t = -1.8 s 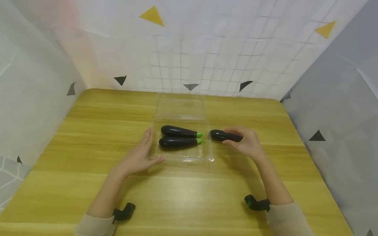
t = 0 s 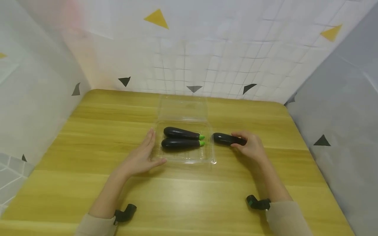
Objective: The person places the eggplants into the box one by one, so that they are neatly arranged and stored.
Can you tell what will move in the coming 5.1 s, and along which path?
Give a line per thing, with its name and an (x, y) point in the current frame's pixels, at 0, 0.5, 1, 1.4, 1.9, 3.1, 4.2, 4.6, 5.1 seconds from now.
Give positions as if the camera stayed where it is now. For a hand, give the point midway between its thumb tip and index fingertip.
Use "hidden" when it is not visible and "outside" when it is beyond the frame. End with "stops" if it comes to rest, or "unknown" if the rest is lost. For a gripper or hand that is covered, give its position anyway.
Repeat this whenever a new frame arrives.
dark purple eggplant with green stem: (228, 139) (228, 139) (232, 135) (231, 130) (218, 130) (190, 136) (176, 146) (177, 150) (178, 152)
right hand: (236, 140) (236, 142) (242, 138) (239, 134) (227, 134) (199, 139) (187, 148) (187, 151) (187, 152)

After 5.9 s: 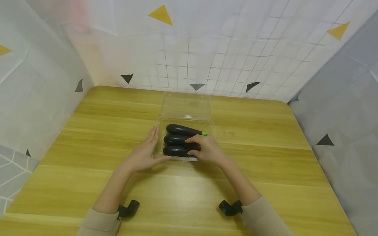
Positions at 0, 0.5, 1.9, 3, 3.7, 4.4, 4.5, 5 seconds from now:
right hand: (191, 148) (202, 141) (213, 138) (219, 127) (218, 123) (214, 118) stops

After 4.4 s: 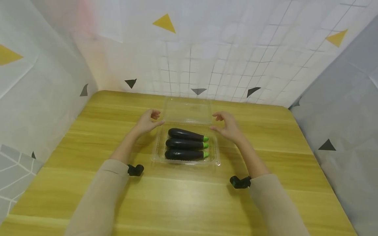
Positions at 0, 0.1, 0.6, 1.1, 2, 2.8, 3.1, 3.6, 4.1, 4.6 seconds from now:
clear plastic box with hinged lid: (187, 130) (187, 130) (188, 130) (188, 127) (188, 129) (188, 135) stops
left hand: (166, 117) (166, 117) (167, 117) (167, 117) (166, 118) (166, 120) (166, 120) (161, 121) (159, 126) (159, 120)

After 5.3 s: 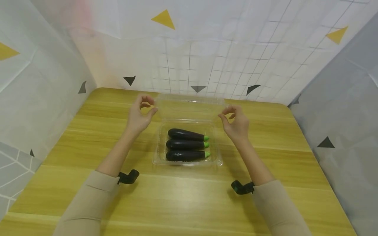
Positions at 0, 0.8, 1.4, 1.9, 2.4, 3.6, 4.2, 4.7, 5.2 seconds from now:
clear plastic box with hinged lid: (188, 131) (188, 131) (189, 135) (187, 139) stops
left hand: (159, 105) (159, 104) (159, 113) (156, 127) (156, 147) (157, 161) stops
right hand: (227, 111) (230, 110) (231, 117) (229, 132) (226, 146) (224, 159) stops

